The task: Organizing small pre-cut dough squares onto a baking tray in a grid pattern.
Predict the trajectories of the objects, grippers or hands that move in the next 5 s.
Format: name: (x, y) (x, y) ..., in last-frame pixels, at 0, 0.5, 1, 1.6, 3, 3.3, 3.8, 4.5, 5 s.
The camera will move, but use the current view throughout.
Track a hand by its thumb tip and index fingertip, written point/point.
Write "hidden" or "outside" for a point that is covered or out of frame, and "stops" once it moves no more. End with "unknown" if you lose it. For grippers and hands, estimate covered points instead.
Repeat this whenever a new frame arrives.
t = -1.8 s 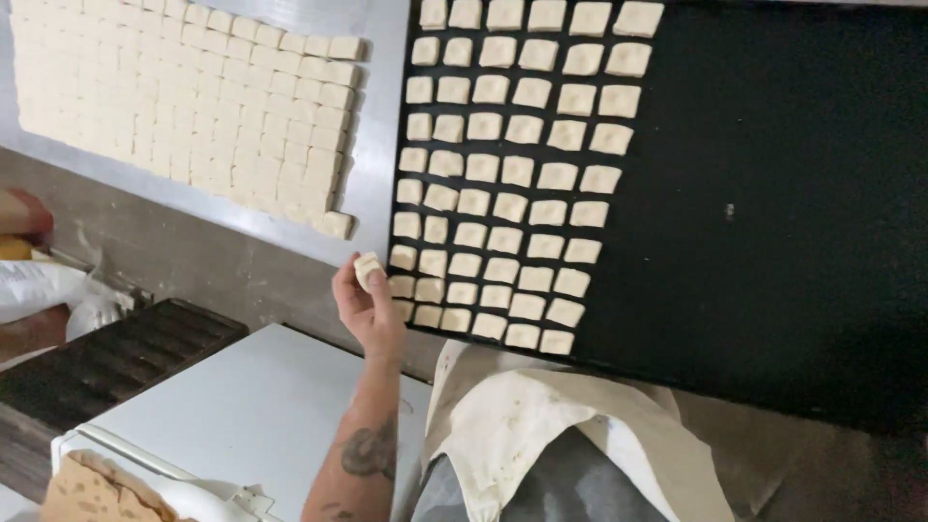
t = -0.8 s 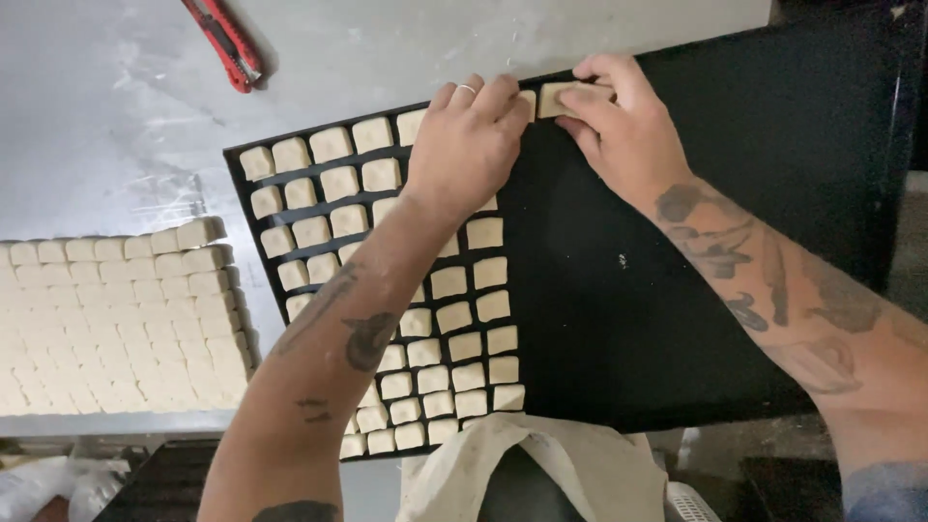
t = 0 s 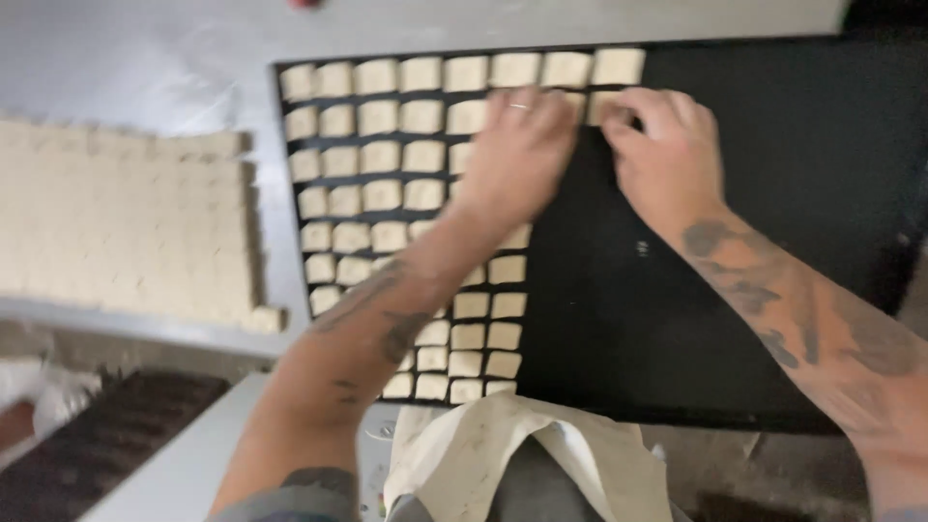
bunch of dough squares: (571, 107) (513, 144) hidden hidden hidden hidden hidden hidden hidden
bunch of dough squares: (609, 107) (554, 152) hidden hidden hidden hidden hidden hidden hidden
bunch of dough squares: hidden hidden (143, 180) (160, 170) (265, 342) (414, 261) (567, 132) (560, 176) (556, 229)
bunch of dough squares: hidden hidden (162, 184) (198, 172) hidden (666, 246) (601, 131) (592, 175) (589, 221)
left hand: (559, 142)/(564, 124) (260, 337)/(256, 301) (126, 171)/(77, 137) (187, 183)/(181, 153) (287, 350)/(297, 295) (459, 271)/(451, 230) (553, 143)/(555, 138) (548, 190)/(556, 183) (549, 236)/(565, 215)
right hand: (627, 134)/(608, 125) (507, 308)/(503, 289) (181, 186)/(173, 161) (195, 182)/(192, 145) unknown

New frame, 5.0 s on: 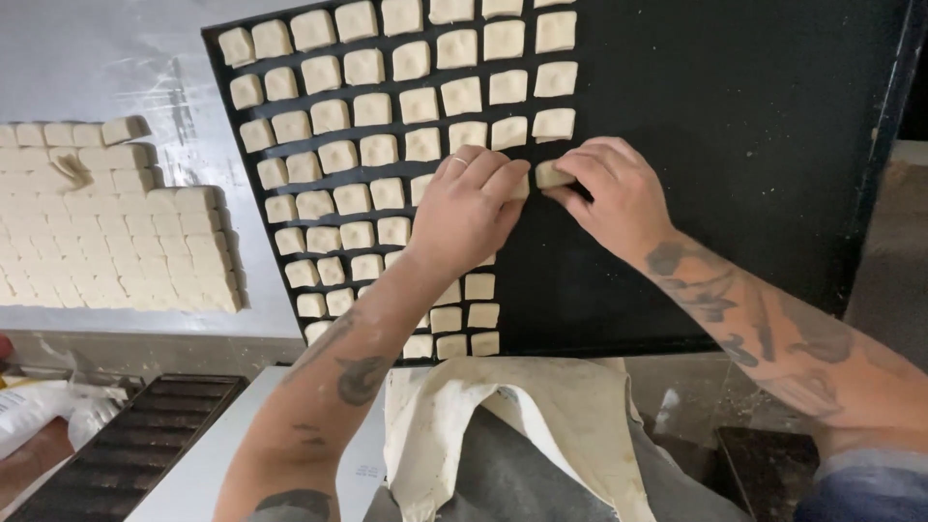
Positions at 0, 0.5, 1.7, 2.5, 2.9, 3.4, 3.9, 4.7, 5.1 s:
bunch of dough squares: hidden hidden hidden hidden hidden (130, 243) (146, 231) (152, 267) (239, 297)
bunch of dough squares: hidden hidden hidden hidden hidden (162, 237) (162, 230) (179, 268) (404, 286)
left hand: (513, 195)/(525, 170) (486, 132)/(500, 132) (509, 187)/(513, 180) (446, 287)/(453, 288) (422, 337)/(428, 331) (176, 293)/(151, 279) (149, 239)/(138, 216) (162, 289)/(122, 252) (257, 316)/(249, 265)
right hand: (549, 182)/(552, 162) (552, 146)/(552, 124) (555, 177)/(554, 167) (495, 318)/(494, 310) (473, 345)/(471, 344) (284, 317)/(279, 293) (159, 236)/(161, 210) (180, 280)/(163, 237) (377, 308)/(389, 251)

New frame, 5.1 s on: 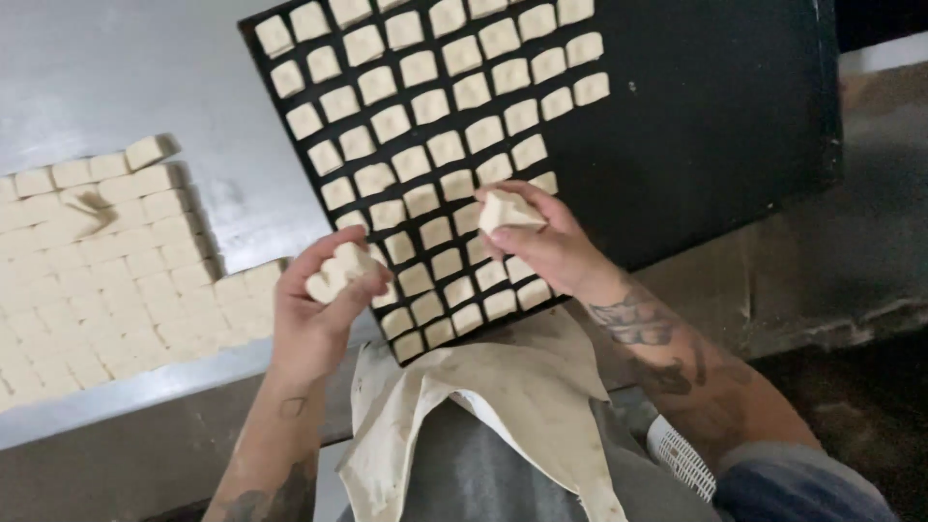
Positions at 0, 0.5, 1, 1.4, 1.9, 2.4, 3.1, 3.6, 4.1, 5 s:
bunch of dough squares: (342, 273) (567, 130) (574, 169) (580, 212) (578, 205) (578, 205) hidden hidden hidden hidden
bunch of dough squares: (508, 213) (612, 123) (616, 151) (630, 191) (618, 190) (618, 190) hidden hidden hidden hidden
bunch of dough squares: hidden hidden hidden hidden (240, 308) (240, 308) (231, 287) (232, 317) (261, 369) (595, 224)
bunch of dough squares: hidden hidden hidden hidden (280, 293) (280, 293) (262, 275) (268, 303) (289, 359) (628, 218)
left hand: (377, 276)/(355, 227) (568, 142)/(576, 127) (579, 175)/(588, 160) (593, 211)/(600, 184) (591, 170)/(590, 168) (519, 248)/(510, 245) (239, 300)/(211, 292) (230, 332)/(217, 305) (264, 394)/(251, 354) (607, 228)/(607, 224)
right hand: (493, 237)/(481, 186) (618, 122)/(609, 113) (624, 152)/(617, 135) (642, 188)/(629, 168) (623, 171)/(619, 170) (645, 213)/(647, 194) (270, 292)/(249, 265) (261, 320)/(231, 291) (287, 373)/(263, 340) (644, 217)/(633, 205)

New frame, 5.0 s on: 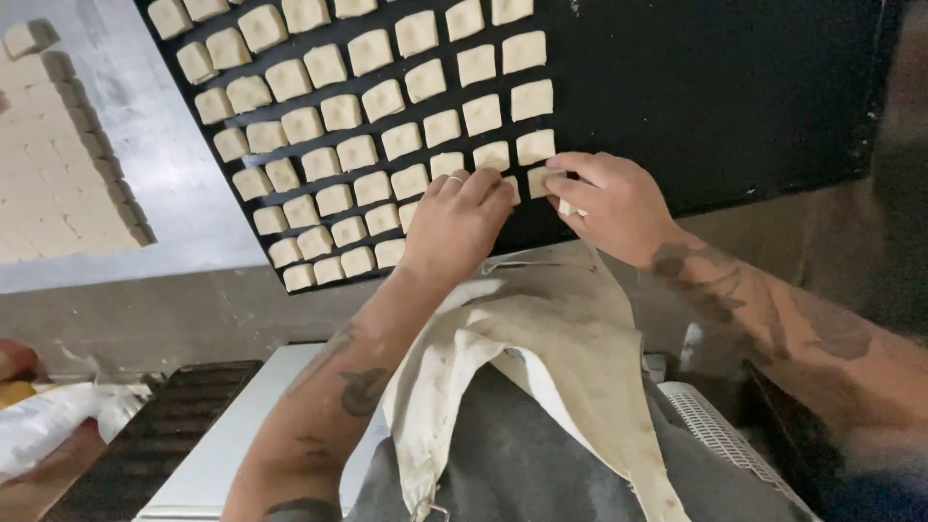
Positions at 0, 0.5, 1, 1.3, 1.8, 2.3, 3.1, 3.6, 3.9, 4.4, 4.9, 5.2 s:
black baking tray: (522, 73) (522, 73) (522, 73) (522, 73) (522, 73) (522, 73) (515, 33) (507, 11) stops
bunch of dough squares: (509, 190) (512, 229) (495, 198) (458, 181) outside outside outside outside hidden hidden hidden hidden
bunch of dough squares: (551, 188) (558, 224) (586, 206) (644, 125) outside outside outside outside hidden hidden hidden hidden
left hand: (507, 198)/(506, 194) (508, 243)/(509, 223) (500, 209)/(505, 202) (456, 198)/(479, 140) outside outside (218, 299)/(146, 269) outside outside outside outside outside
right hand: (558, 192)/(544, 175) (559, 231)/(551, 218) (561, 205)/(558, 195) (633, 141)/(626, 91) outside outside outside (83, 85)/(70, 42) outside outside outside outside

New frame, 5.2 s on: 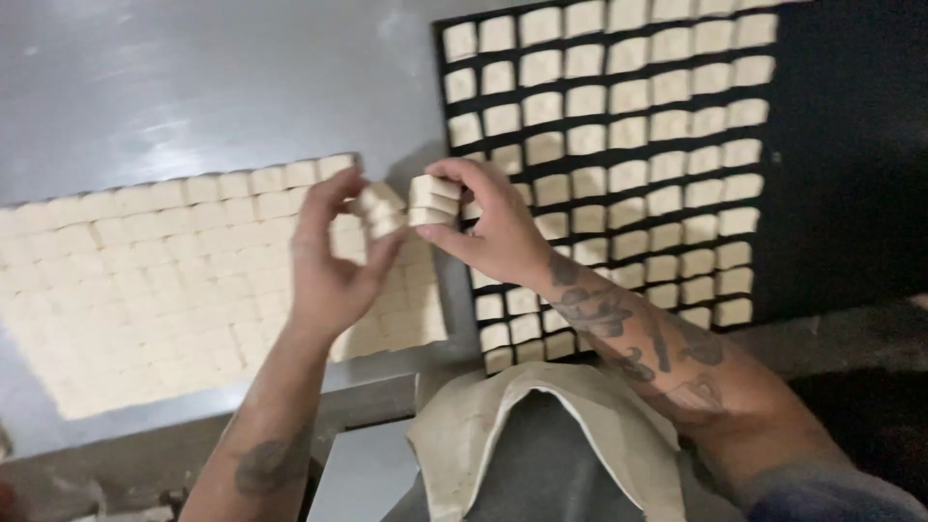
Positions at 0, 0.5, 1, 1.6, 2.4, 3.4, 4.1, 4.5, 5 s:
bunch of dough squares: (380, 209) (851, 99) outside (927, 22) (913, 62) hidden hidden hidden hidden
bunch of dough squares: (435, 200) (909, 101) outside (910, 39) (886, 74) hidden hidden hidden hidden
bunch of dough squares: hidden hidden hidden hidden (675, 161) (378, 253) (367, 299) (428, 335) (921, 203)
bunch of dough squares: hidden hidden hidden hidden (681, 162) (409, 241) (404, 284) (482, 295) (907, 193)
left hand: (399, 234)/(370, 174) (831, 123)/(827, 73) (883, 5)/(887, 6) (876, 34)/(893, 27) (881, 76)/(878, 75) (404, 248)/(385, 229) (395, 305)/(382, 266) (434, 318)/(395, 266) (828, 223)/(832, 175)
right hand: (431, 226)/(435, 173) (883, 116)/(877, 73) outside (912, 46)/(922, 9) (900, 80)/(898, 74) (422, 241)/(407, 216) (407, 296)/(404, 260) (476, 319)/(478, 262) (869, 212)/(865, 166)

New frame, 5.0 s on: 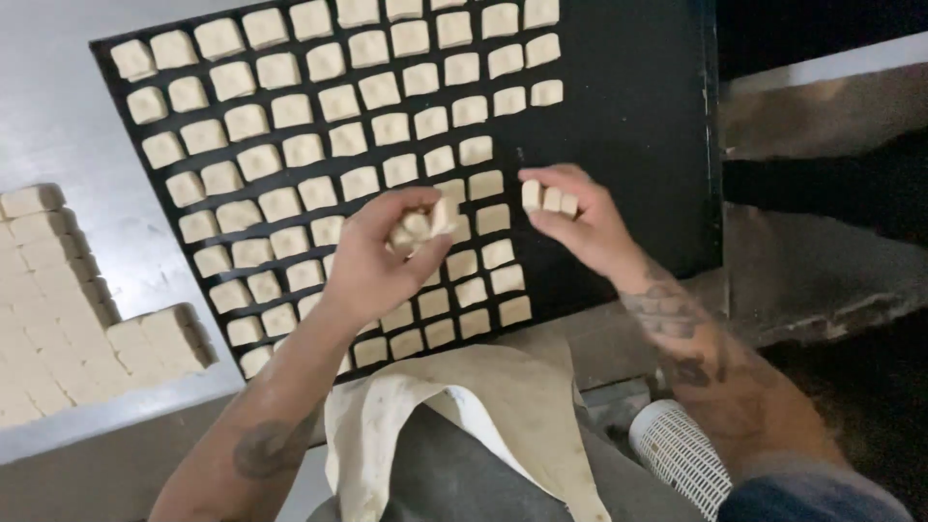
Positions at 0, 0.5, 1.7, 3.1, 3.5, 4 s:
bunch of dough squares: (426, 222) (553, 123) hidden hidden hidden hidden
bunch of dough squares: (550, 199) (615, 133) (551, 210) hidden hidden hidden
bunch of dough squares: (135, 349) (135, 349) (135, 349) (180, 386) (209, 393) (544, 235)
bunch of dough squares: (174, 339) (174, 339) (174, 339) (192, 386) (343, 361) (586, 231)
left hand: (446, 240)/(436, 191) (517, 156)/(539, 118) (450, 269)/(439, 252) (126, 441)/(93, 406) (183, 462)/(193, 395) (564, 246)/(564, 230)
right hand: (528, 220)/(522, 174) (601, 146)/(594, 111) (555, 235)/(550, 205) (129, 427)/(109, 390) (316, 417)/(287, 364) (595, 235)/(592, 212)

